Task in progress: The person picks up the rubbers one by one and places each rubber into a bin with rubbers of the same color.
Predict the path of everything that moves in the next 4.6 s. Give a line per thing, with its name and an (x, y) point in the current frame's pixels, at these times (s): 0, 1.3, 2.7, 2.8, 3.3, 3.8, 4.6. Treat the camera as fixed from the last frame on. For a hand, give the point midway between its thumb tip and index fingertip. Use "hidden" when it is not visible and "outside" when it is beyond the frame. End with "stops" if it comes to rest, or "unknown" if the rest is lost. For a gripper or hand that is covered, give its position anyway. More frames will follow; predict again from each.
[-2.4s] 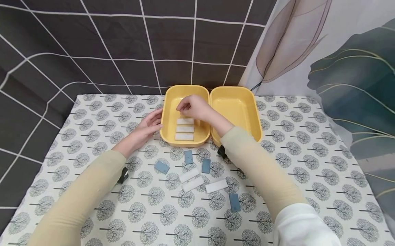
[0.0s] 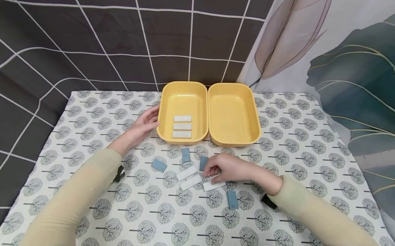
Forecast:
white rectangular eraser: (214, 184) (213, 184) (212, 181) (210, 178) (203, 158) (192, 139) (187, 113)
right hand: (212, 182) (215, 188) (213, 184) (211, 181) (203, 159) (193, 138) (189, 112)

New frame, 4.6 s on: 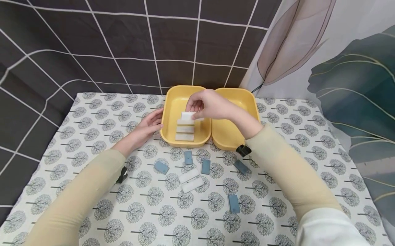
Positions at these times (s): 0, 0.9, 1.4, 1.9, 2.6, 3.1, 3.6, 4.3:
white rectangular eraser: (191, 116) (192, 106) (192, 110) (188, 112) stops
right hand: (193, 115) (192, 105) (192, 108) (188, 110) stops

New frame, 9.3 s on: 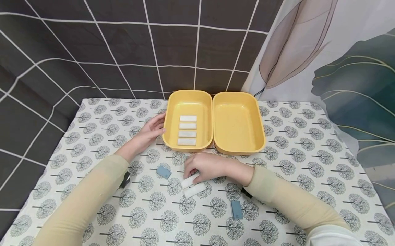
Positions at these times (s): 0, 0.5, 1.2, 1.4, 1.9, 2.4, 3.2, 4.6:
white rectangular eraser: (190, 180) (190, 181) (188, 181) (187, 177) (186, 167) (186, 151) (188, 125) (192, 108)
right hand: (191, 183) (192, 185) (191, 181) (189, 178) (189, 168) (189, 151) (191, 124) (193, 107)

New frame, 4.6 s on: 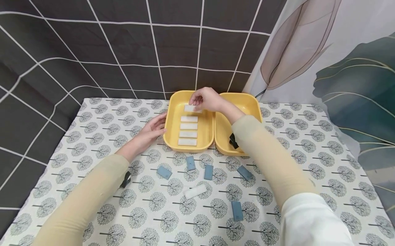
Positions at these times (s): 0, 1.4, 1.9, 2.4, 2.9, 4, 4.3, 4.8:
right hand: (195, 108) (191, 110) (192, 110) (192, 109) (192, 109) (190, 106) (189, 103) (188, 101)

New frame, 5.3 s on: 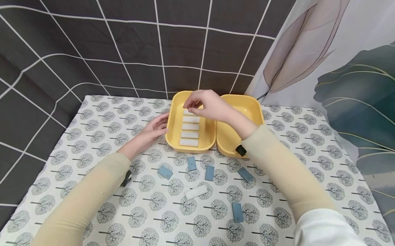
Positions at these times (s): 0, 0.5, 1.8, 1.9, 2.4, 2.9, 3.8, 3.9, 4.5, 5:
right hand: (190, 109) (190, 126) (188, 172) (188, 174) (193, 185) (195, 192) (197, 196) stops

